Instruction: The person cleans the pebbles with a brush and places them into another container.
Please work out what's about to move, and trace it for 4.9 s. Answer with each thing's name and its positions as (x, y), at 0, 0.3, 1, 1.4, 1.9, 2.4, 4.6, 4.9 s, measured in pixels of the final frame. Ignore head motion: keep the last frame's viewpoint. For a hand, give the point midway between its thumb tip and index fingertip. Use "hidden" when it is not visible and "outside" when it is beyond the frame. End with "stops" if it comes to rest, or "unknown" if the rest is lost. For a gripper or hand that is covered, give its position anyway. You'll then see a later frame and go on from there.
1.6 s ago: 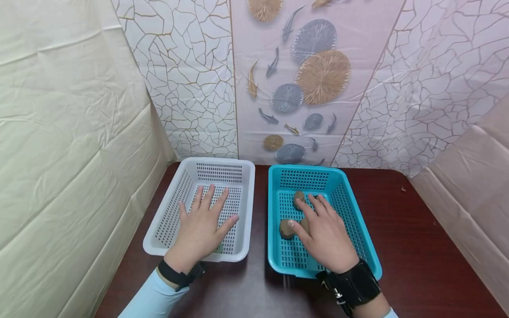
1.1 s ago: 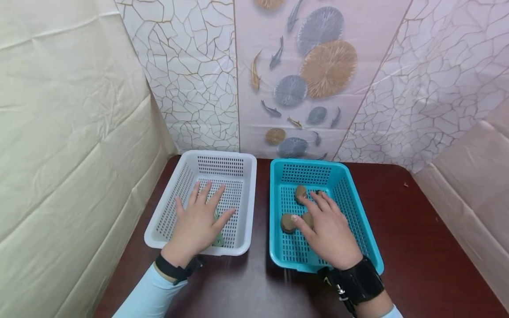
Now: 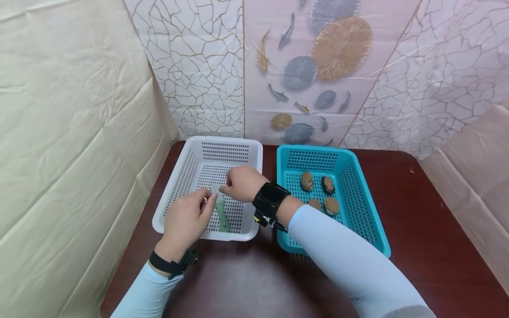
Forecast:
green brush: (221, 208) (221, 208) (214, 192) (213, 196) (238, 177) (306, 177) (342, 162) (350, 166)
left hand: (219, 200) (216, 201) (218, 201) (221, 203) (227, 203) (236, 205) unknown
right hand: (233, 190) (224, 192) (225, 212) (225, 203) (250, 184) (314, 188) (343, 178) (350, 182)

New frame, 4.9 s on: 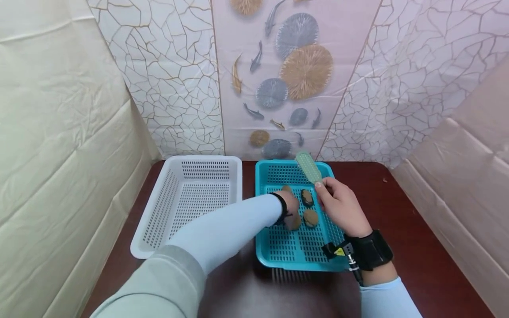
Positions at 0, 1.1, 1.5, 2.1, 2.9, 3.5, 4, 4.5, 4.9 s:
green brush: (313, 175) (289, 197) (298, 201) (304, 198) (297, 200) (301, 196) (295, 198) stops
right hand: (321, 191) (300, 206) (309, 209) stops

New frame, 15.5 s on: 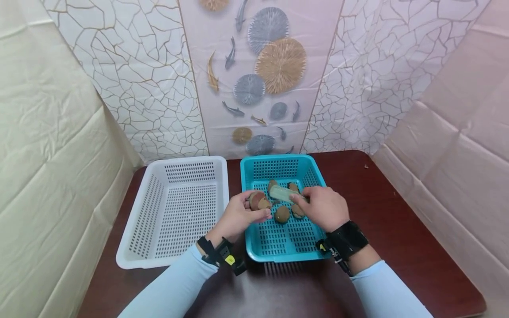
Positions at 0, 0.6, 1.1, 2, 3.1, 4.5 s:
green brush: (287, 195) (276, 197) (285, 195) (284, 190) (284, 193) (284, 188)
left hand: (272, 199) (271, 199) (269, 196) (269, 198) (269, 200) (263, 193)

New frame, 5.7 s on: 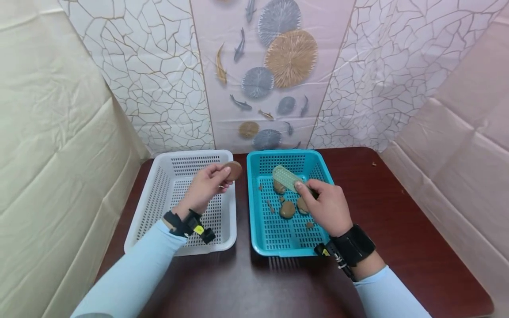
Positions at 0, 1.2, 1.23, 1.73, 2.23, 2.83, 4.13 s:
green brush: (291, 181) (298, 181) (298, 181) (300, 181) (306, 174) (313, 174) (298, 190)
brown pebble: (231, 170) (215, 181) stops
brown pebble: (287, 209) (287, 209) (287, 209) (287, 209) (287, 209) (287, 209) (276, 200)
left hand: (237, 170) (219, 182) (219, 182) (219, 182) (285, 188) (297, 208) (284, 197)
right hand: (305, 191) (311, 193) (311, 193) (313, 192) (318, 187) (324, 186) (309, 195)

